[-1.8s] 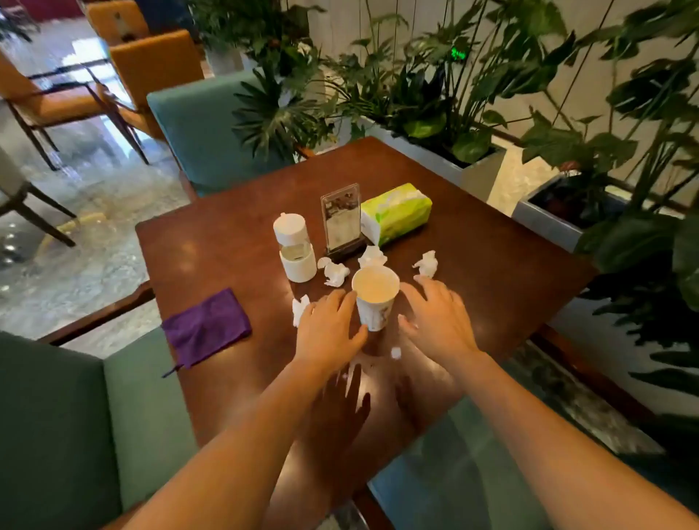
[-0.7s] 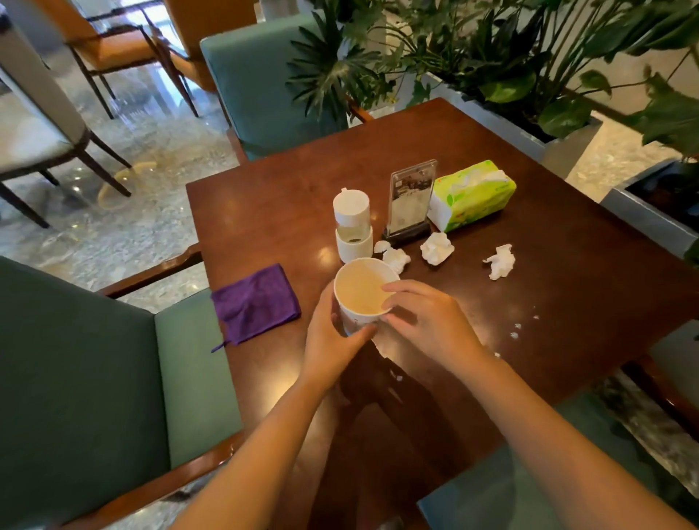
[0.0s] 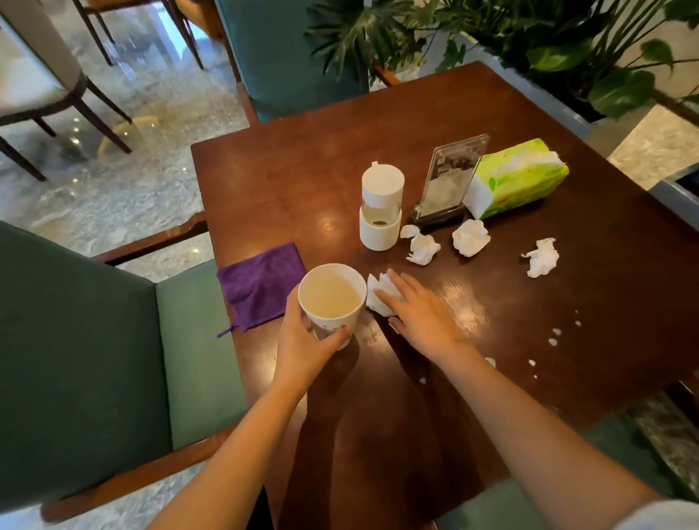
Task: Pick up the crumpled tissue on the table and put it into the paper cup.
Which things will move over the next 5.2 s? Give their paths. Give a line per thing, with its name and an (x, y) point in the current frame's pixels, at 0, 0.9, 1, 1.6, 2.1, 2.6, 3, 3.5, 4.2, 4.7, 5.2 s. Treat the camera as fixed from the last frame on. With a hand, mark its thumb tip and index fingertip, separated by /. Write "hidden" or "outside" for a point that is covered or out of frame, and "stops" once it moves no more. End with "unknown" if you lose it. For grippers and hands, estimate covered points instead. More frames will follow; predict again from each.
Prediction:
white paper cup: (332, 303) (378, 289) (380, 283) (381, 270) (381, 274) (416, 278) (428, 277) (447, 268) (436, 255) (434, 257) (449, 261)
crumpled white tissue: (380, 294) (385, 264) (381, 266) (379, 272) (380, 277) (414, 281) hidden hidden hidden hidden hidden
crumpled white tissue: (422, 247) (422, 247) (422, 247) (415, 244) (428, 256) (444, 246) (429, 260) (445, 260) (434, 257) (432, 258) hidden
crumpled white tissue: (471, 237) (471, 237) (471, 237) (471, 237) (471, 237) (471, 237) (471, 237) (471, 237) (467, 236) (476, 236) (457, 249)
left hand: (352, 329)/(315, 280) (400, 305)/(375, 250) (405, 305)/(379, 249) (401, 290)/(374, 240) (401, 298)/(375, 248) (436, 297)/(429, 243) (462, 304)/(431, 246) (471, 288)/(458, 238) (453, 277)/(437, 227) (450, 279)/(433, 229) (476, 283)/(464, 229)
right hand: (394, 318)/(380, 287) (410, 275)/(393, 262) (403, 283)/(386, 268) (422, 257)/(413, 228) (438, 269)/(430, 261) (460, 270)/(445, 248) (451, 285)/(431, 269) (475, 276)/(438, 268) (467, 255)/(467, 232) (481, 251)/(478, 239) (476, 262)/(455, 258)

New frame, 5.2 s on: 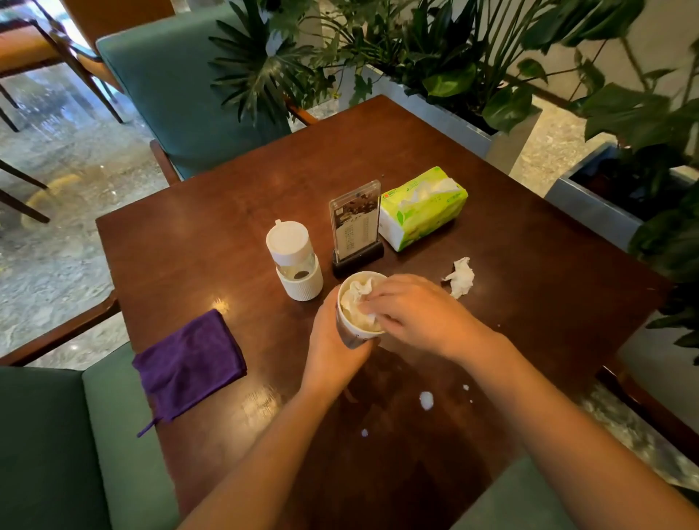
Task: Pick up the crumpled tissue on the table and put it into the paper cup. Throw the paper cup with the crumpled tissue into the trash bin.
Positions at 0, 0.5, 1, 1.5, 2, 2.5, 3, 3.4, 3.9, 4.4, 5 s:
white paper cup: (360, 310) (369, 311) (390, 310) (383, 304) (349, 306) (245, 370) outside outside outside outside outside
crumpled white tissue: (360, 302) (367, 310) (397, 301) (389, 294) hidden hidden hidden hidden hidden hidden hidden
crumpled white tissue: (460, 278) (460, 278) (459, 278) (445, 262) (347, 308) (219, 406) outside outside outside hidden hidden
left hand: (385, 332)/(360, 284) (391, 341)/(363, 288) (414, 334)/(390, 280) (406, 325)/(383, 274) (374, 336)/(341, 284) (251, 450)/(183, 395) outside outside outside outside outside
right hand: (377, 315)/(362, 310) (416, 315)/(391, 304) (458, 292)/(457, 270) (446, 268)/(444, 260) (370, 338)/(358, 328) (252, 439)/(239, 428) outside outside outside outside outside

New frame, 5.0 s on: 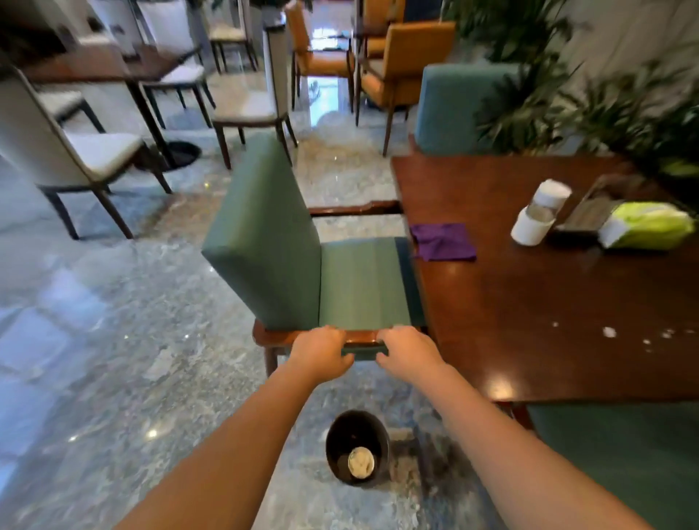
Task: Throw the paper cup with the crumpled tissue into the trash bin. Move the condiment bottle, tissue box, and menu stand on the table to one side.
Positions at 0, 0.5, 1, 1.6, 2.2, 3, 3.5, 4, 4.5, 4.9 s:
white and clear condiment bottle: (541, 213) (541, 213) (541, 213) (541, 213) (534, 212) (578, 213) outside outside outside outside
left hand: (353, 349)/(344, 335) (426, 284)/(418, 257) (479, 258)/(467, 241) (471, 229)/(461, 216) (527, 247)/(519, 236) (540, 269)/(528, 248) (550, 275)/(537, 253) (558, 277)/(561, 258) (575, 278)/(566, 257) (577, 277)/(565, 256)
right hand: (376, 349)/(380, 337) (454, 297)/(456, 269) (506, 259)/(503, 238) (492, 228)/(491, 213) (542, 200)/(543, 180) (582, 221)/(592, 189) outside outside outside (651, 240)/(650, 221)

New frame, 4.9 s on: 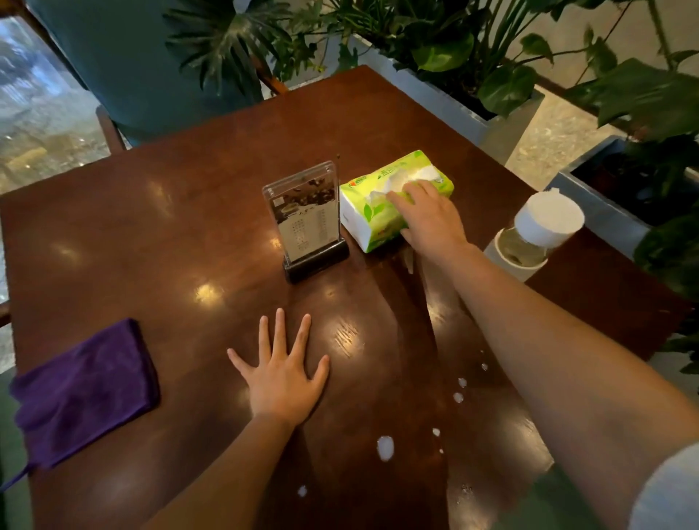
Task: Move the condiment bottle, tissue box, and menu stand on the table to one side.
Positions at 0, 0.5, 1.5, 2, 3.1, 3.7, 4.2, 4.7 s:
green tissue pack: (391, 200) (395, 197) (676, 235) (649, 289) (585, 290) stops
clear acrylic menu stand: (307, 221) (307, 221) (307, 221) (307, 221) (307, 221) (307, 221) (316, 232) (429, 204)
right hand: (409, 228)/(398, 197) (418, 211)/(412, 200) outside (672, 268)/(678, 263) (536, 304)/(564, 266) (315, 211)/(293, 155) (330, 196)/(331, 185) (450, 156)/(449, 149)

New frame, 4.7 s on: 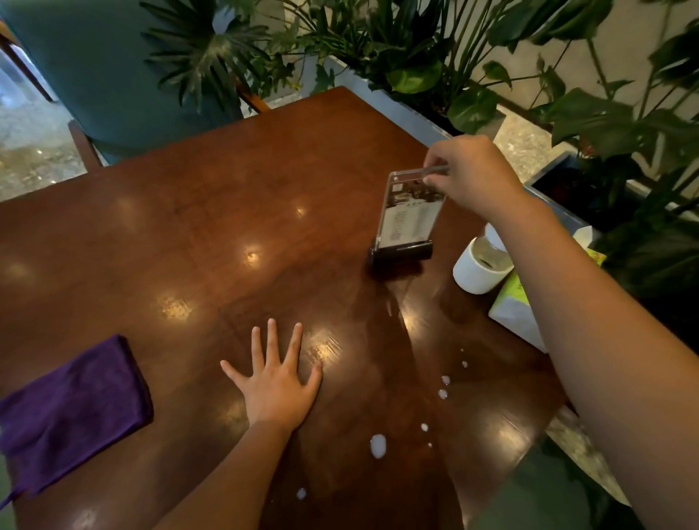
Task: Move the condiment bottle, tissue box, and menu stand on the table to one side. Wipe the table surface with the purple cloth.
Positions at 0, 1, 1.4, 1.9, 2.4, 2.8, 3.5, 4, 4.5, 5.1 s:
clear acrylic menu stand: (408, 216) (427, 217) stops
purple cloth: (74, 412) (74, 412) (74, 412) (74, 412) (64, 408) (120, 403) (477, 362) (451, 391) (456, 376) (363, 475)
left hand: (320, 359)/(297, 321) (319, 359)/(296, 321) (318, 361)/(297, 324) (63, 417)/(64, 393) (61, 445)/(60, 406) (109, 419)/(113, 396) (451, 347)/(462, 327) (433, 386)/(451, 357) (297, 383)/(295, 341) (268, 412)/(274, 366)
right hand: (427, 174)/(426, 168) (451, 202)/(452, 159) (363, 293)/(355, 254) (141, 382)/(129, 356) (105, 417)/(85, 397) (156, 387)/(140, 383) (503, 348)/(491, 337) (461, 381)/(447, 347) (426, 383)/(428, 338) (327, 488)/(337, 438)

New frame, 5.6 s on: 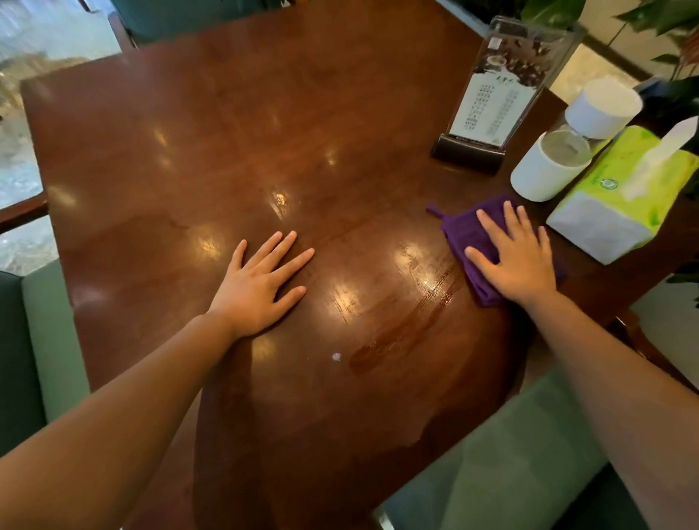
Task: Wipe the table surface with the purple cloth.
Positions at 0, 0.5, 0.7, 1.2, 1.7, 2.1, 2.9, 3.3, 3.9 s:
purple cloth: (498, 250) (382, 325) (350, 385) (369, 327) (262, 463) (269, 449) (282, 480) (228, 482) (66, 321)
left hand: (302, 284)/(309, 247) (303, 285)/(310, 247) (303, 285)/(309, 246) (305, 284)/(311, 247) (303, 284)/(310, 246) (244, 341)/(235, 295) (266, 502)/(272, 444) (207, 482)/(208, 433) (41, 306)/(44, 275)
right hand: (466, 246)/(483, 212) (352, 327)/(353, 294) (325, 380)/(329, 339) (334, 328)/(347, 287) (230, 485)/(228, 415) (284, 434)/(275, 377) (315, 515)/(295, 483) (259, 463)/(235, 438) (85, 275)/(69, 263)

